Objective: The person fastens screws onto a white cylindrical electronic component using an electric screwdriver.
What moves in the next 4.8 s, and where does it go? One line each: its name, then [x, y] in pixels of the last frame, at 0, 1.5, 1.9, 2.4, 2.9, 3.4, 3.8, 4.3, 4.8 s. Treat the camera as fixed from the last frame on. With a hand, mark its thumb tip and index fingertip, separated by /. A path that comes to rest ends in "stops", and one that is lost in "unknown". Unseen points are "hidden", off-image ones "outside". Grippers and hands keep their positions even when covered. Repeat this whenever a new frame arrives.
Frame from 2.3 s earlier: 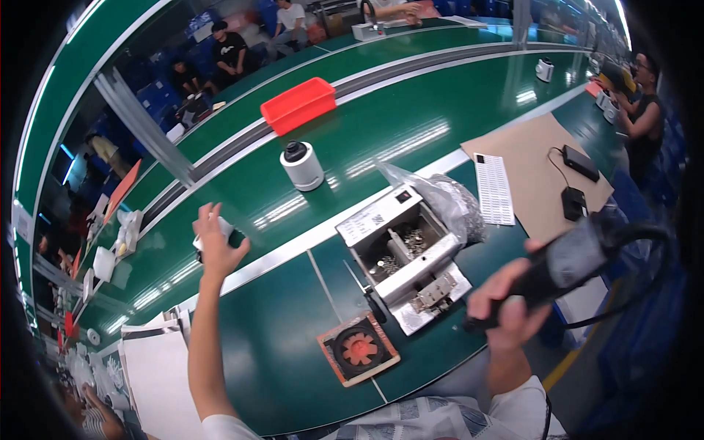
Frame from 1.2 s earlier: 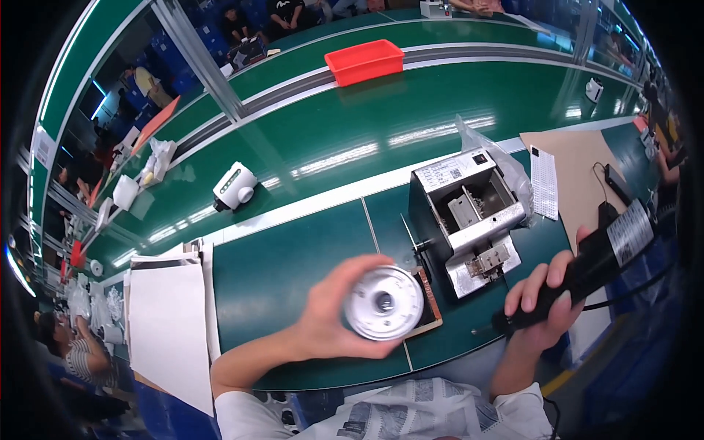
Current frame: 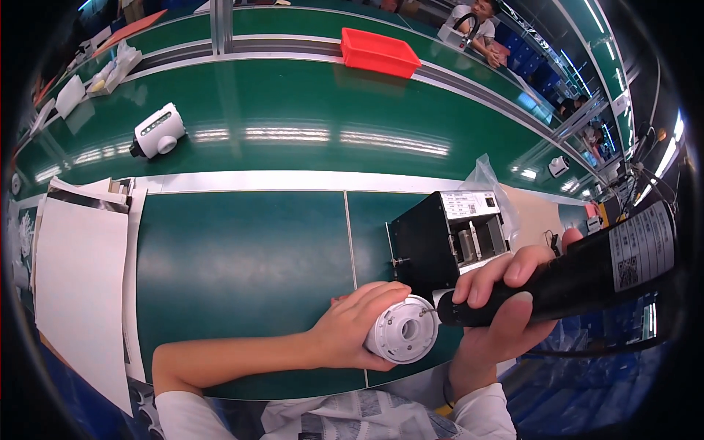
black electric screwdriver: [567, 280] [569, 343] [544, 336] [539, 350] [574, 351] [547, 304] [579, 313] [528, 271] hidden
white cylindrical camera housing: [403, 329] [403, 329] [407, 328] [406, 328] [405, 330] [399, 327] [399, 329] [382, 335] [388, 334]
left hand: [392, 358]/[407, 289] [392, 358]/[409, 289] [399, 354]/[410, 287] [399, 352]/[409, 288] [393, 358]/[411, 289] [388, 362]/[400, 290] [384, 363]/[397, 293] [365, 349]/[367, 296] [352, 332]/[362, 309]
right hand: [525, 297]/[567, 225] [592, 374]/[616, 286] [549, 367]/[586, 272] [517, 388]/[573, 284] [581, 386]/[617, 301] [521, 295]/[558, 279] [569, 307]/[592, 290] [508, 284]/[521, 275] unknown

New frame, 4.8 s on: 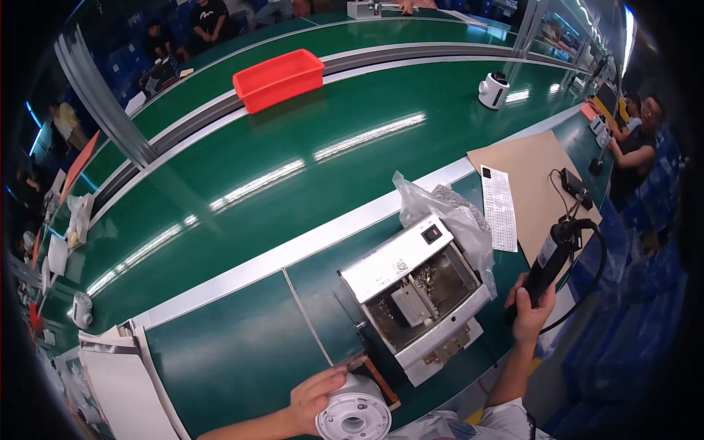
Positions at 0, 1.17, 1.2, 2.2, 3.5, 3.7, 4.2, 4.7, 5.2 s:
black electric screwdriver: hidden [548, 362] [548, 368] outside [544, 352] [549, 371] outside outside outside
white cylindrical camera housing: [353, 414] [358, 403] [358, 403] [367, 404] [364, 406] [361, 407] [368, 406] [368, 403] [363, 383]
left hand: [334, 406]/[328, 392] [371, 421]/[330, 380] [371, 422]/[333, 380] [378, 421]/[345, 382] [374, 427]/[340, 387] [374, 426]/[338, 386] [381, 422]/[348, 380] [382, 419]/[348, 375] [377, 409]/[343, 350]

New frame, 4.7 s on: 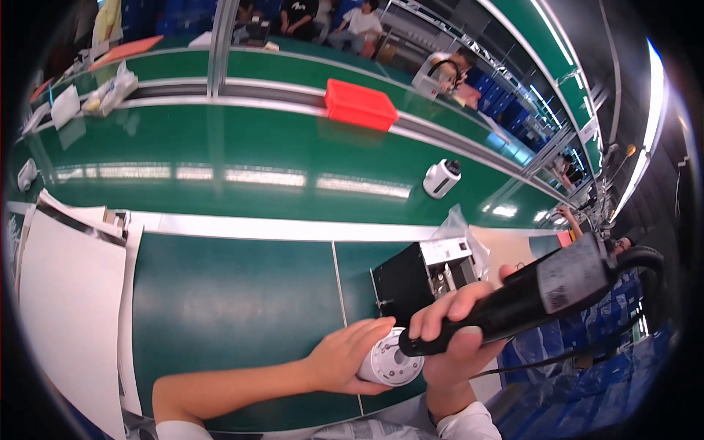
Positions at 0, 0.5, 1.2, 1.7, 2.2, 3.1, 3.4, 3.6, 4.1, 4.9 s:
black electric screwdriver: [512, 305] [518, 284] [582, 289] [572, 277] [576, 279] [581, 284] stops
white cylindrical camera housing: [392, 356] [376, 348] [268, 166] [256, 155] [267, 152] [600, 238] stops
white cylindrical camera housing: [441, 178] [441, 178] [441, 178] [441, 178] [441, 178] [441, 178] [414, 167] [409, 167] [397, 166] [373, 164]
left hand: [387, 383]/[391, 322] [376, 379]/[372, 313] [263, 183]/[264, 131] [328, 175]/[328, 131] [203, 157]/[195, 136] [248, 170]/[249, 125] [362, 175]/[338, 138] [354, 172]/[332, 135] unknown
right hand: [476, 337]/[505, 258] [493, 323]/[510, 262] [594, 291]/[594, 269] [588, 282]/[585, 260] [587, 282]/[586, 260] [592, 287]/[591, 266] stops

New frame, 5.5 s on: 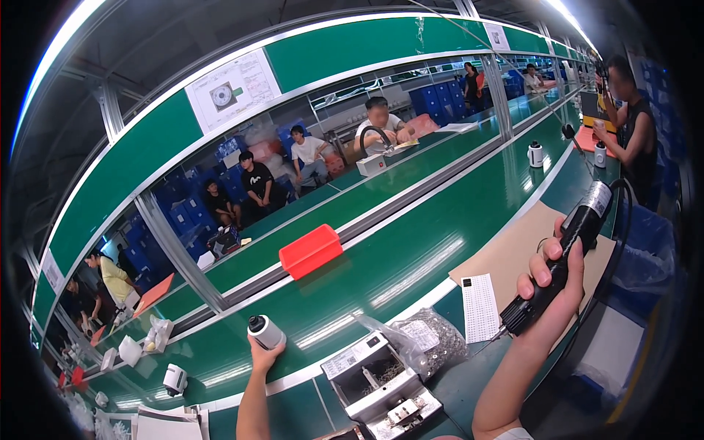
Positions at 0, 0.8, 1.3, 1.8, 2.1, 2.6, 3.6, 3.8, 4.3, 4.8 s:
black electric screwdriver: [559, 260] [558, 258] [557, 259] [559, 257] [557, 257] [552, 257] [530, 332] [442, 394] [422, 413] [293, 410]
white cylindrical camera housing: [265, 333] [250, 343] [240, 350] [231, 356] [230, 354] [207, 400] outside outside outside outside
left hand: [284, 345]/[255, 327] [267, 354]/[235, 338] [259, 361]/[228, 346] [250, 366]/[218, 351] [245, 367]/[214, 351] [203, 409]/[172, 372] outside/[321, 436] outside/[324, 431] outside/[341, 425] outside/[335, 424]
right hand: [581, 243]/[563, 217] [581, 242]/[562, 217] [579, 241]/[557, 217] [581, 241]/[560, 215] [579, 240]/[557, 216] [576, 239]/[553, 213] [560, 315]/[539, 255] [400, 414]/[456, 342] [396, 430]/[439, 365] [266, 421]/[303, 359]

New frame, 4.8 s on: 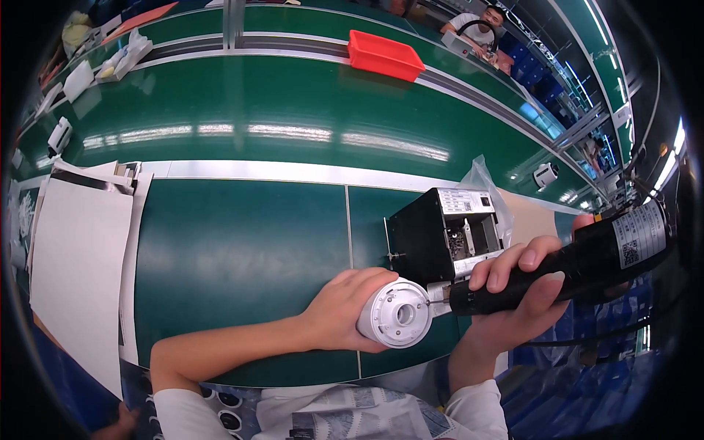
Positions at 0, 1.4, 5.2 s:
black electric screwdriver: [561, 269] [515, 270] hidden
white cylindrical camera housing: [396, 313] [415, 299] hidden
left hand: [383, 342]/[396, 274] [398, 336]/[408, 266] [329, 346]/[310, 272]
right hand: [564, 283]/[581, 215] [538, 252]/[521, 227] unknown

